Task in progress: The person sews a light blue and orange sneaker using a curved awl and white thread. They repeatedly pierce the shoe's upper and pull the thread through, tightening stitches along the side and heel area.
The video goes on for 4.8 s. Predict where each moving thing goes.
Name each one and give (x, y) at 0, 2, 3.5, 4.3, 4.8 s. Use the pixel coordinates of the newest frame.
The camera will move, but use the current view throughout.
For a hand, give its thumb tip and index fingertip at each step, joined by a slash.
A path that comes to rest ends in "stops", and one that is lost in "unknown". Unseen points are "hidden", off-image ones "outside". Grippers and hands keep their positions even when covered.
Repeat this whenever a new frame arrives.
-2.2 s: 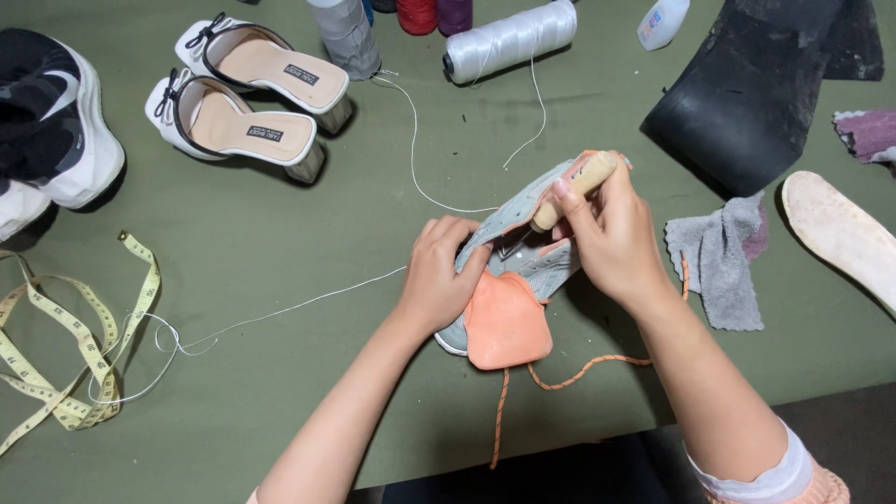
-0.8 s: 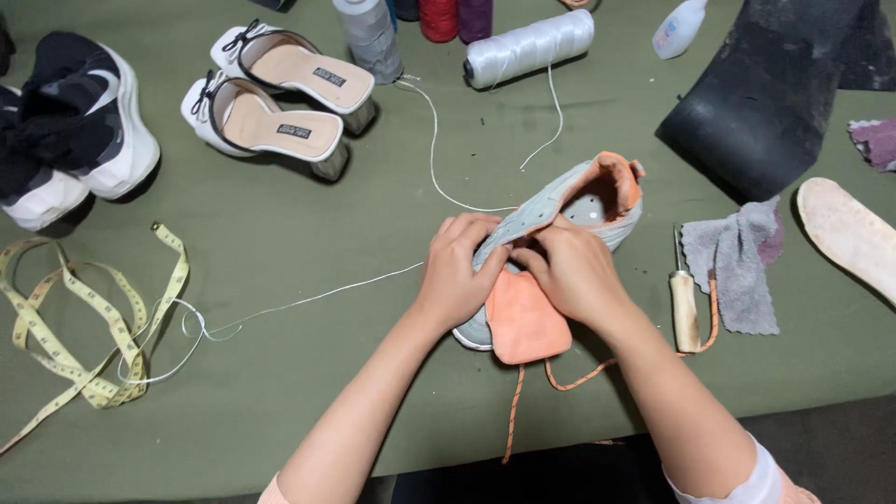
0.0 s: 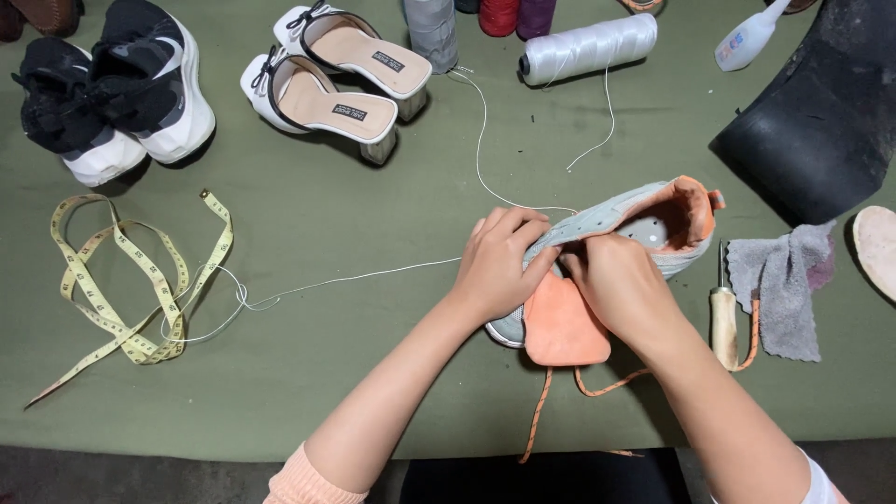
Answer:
light blue and orange sneaker: (605, 252) (604, 267) (588, 287) (587, 289) (579, 249)
length of white thread: (378, 273) hidden (532, 208) (547, 209) hidden
left hand: (550, 250)/(547, 238) (547, 250)/(550, 247) (554, 308)/(576, 293) (561, 309)/(576, 292) (528, 260)/(533, 242)

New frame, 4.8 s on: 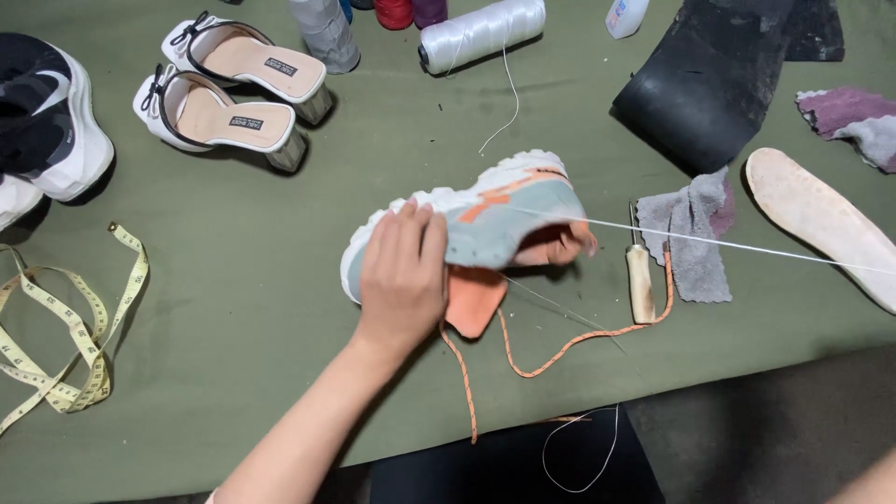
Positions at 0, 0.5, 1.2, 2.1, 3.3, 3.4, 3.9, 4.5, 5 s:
light blue and orange sneaker: (479, 228) (482, 245) (486, 246) (481, 272) (492, 274) (493, 272) (495, 275) (494, 273) (492, 255)
wooden-handled awl: (638, 272) (638, 272) (638, 272) (638, 272) (567, 355) (541, 353) (527, 351) (505, 351) (531, 323)
length of white thread: hidden hidden (612, 168) (507, 127) (606, 206) stops
left hand: (430, 247)/(436, 228) (425, 246)/(424, 241) (414, 274)/(432, 236) (462, 289)/(477, 271) (447, 279)/(436, 256) (450, 282)/(438, 260) (458, 293)/(442, 269) (455, 292)/(439, 269) (452, 268)/(433, 241)

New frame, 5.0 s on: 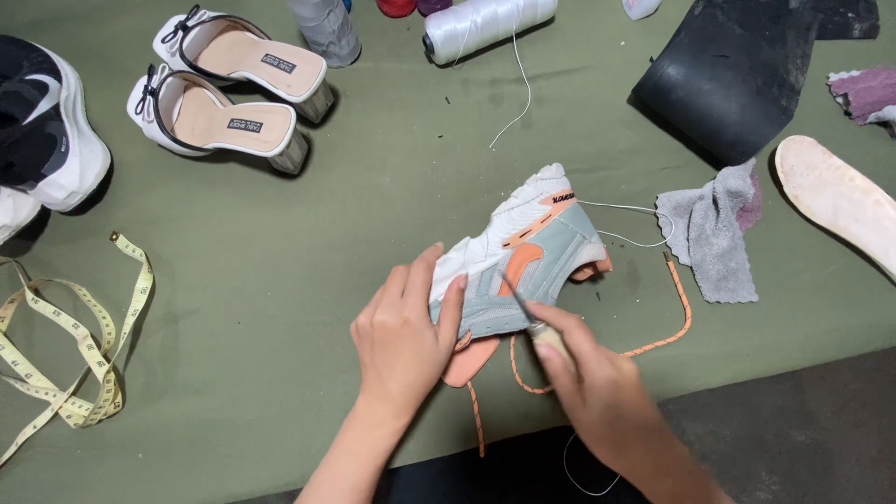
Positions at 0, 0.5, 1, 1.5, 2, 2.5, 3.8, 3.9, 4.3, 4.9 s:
light blue and orange sneaker: (501, 266) (481, 241) (468, 256) (475, 264) (486, 268) (469, 265) (477, 263) stops
wooden-handled awl: (543, 335) (621, 346) hidden hidden hidden hidden hidden hidden hidden hidden
left hand: (460, 281)/(439, 253) (421, 272)/(426, 220) (414, 257)/(433, 235) (433, 254)/(446, 244) (433, 246)/(434, 245) (431, 237)/(423, 246) stops
right hand: (549, 351)/(536, 312) (607, 343)/(595, 308) (518, 332)/(497, 312) (519, 298)/(508, 289) (516, 241)/(514, 238) (491, 221)/(495, 224) (490, 215)/(485, 207) (493, 216)/(489, 206) (491, 214)/(487, 205) (489, 226)/(483, 214)

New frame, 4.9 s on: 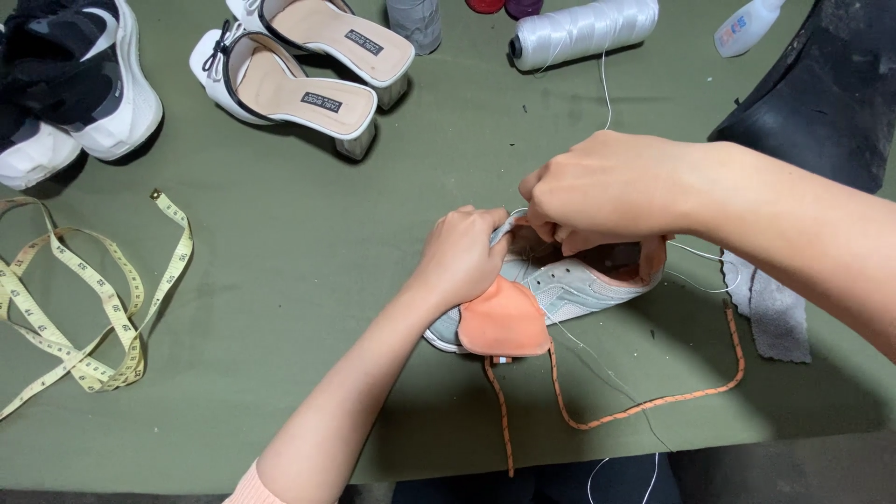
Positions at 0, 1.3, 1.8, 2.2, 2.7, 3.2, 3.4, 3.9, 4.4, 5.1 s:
light blue and orange sneaker: (543, 277) (583, 240) (584, 294) (573, 254) (482, 226) (418, 197) (409, 195) (565, 310) (583, 350) (564, 337)
length of white thread: (588, 353) (710, 259) (731, 276) (705, 270) (515, 287) (684, 374) (638, 356) (653, 421) (633, 248) (610, 244)
left hand: (501, 241)/(491, 250) (494, 282)/(521, 251) (531, 324)/(544, 296) (500, 309)/(484, 237) (431, 256)/(399, 213) (372, 233)/(337, 198) (369, 240)/(334, 201) (507, 323)/(483, 281) (572, 347)/(574, 337) (530, 311)/(549, 296)
right hand: (574, 245)/(568, 231) (557, 294)/(561, 284) (547, 320)/(552, 293) (551, 281)/(544, 245) (546, 330)/(534, 295) outside (855, 499)/(857, 490) (863, 447)/(850, 410) (615, 340)/(608, 334) (611, 306)/(625, 319)

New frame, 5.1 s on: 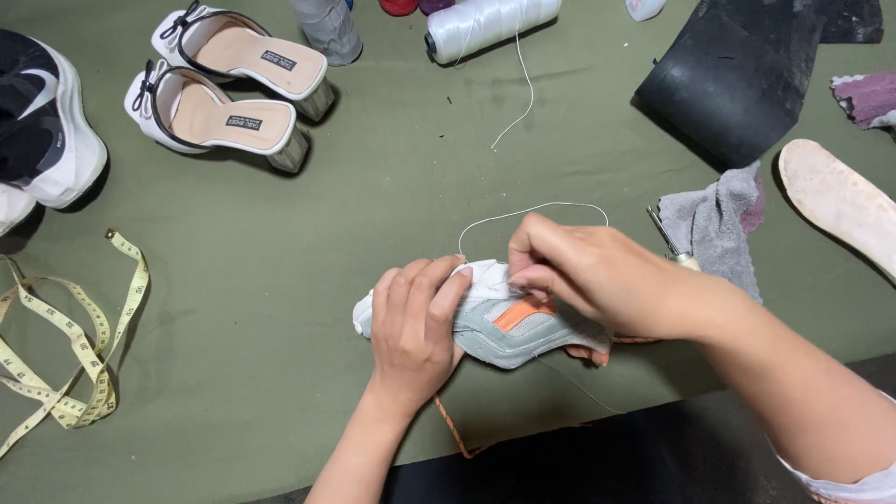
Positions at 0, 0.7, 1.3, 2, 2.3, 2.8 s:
light blue and orange sneaker: (490, 311) (469, 276) (464, 276) (465, 300) stops
length of white thread: (511, 213) (592, 150) (486, 325) (619, 410) (685, 452) (395, 202)
left hand: (450, 289)/(461, 272) (414, 268)/(400, 210) (421, 251)/(421, 241) unknown
right hand: (520, 273)/(536, 283) (801, 88)/(771, 61) (520, 348)/(509, 377) unknown

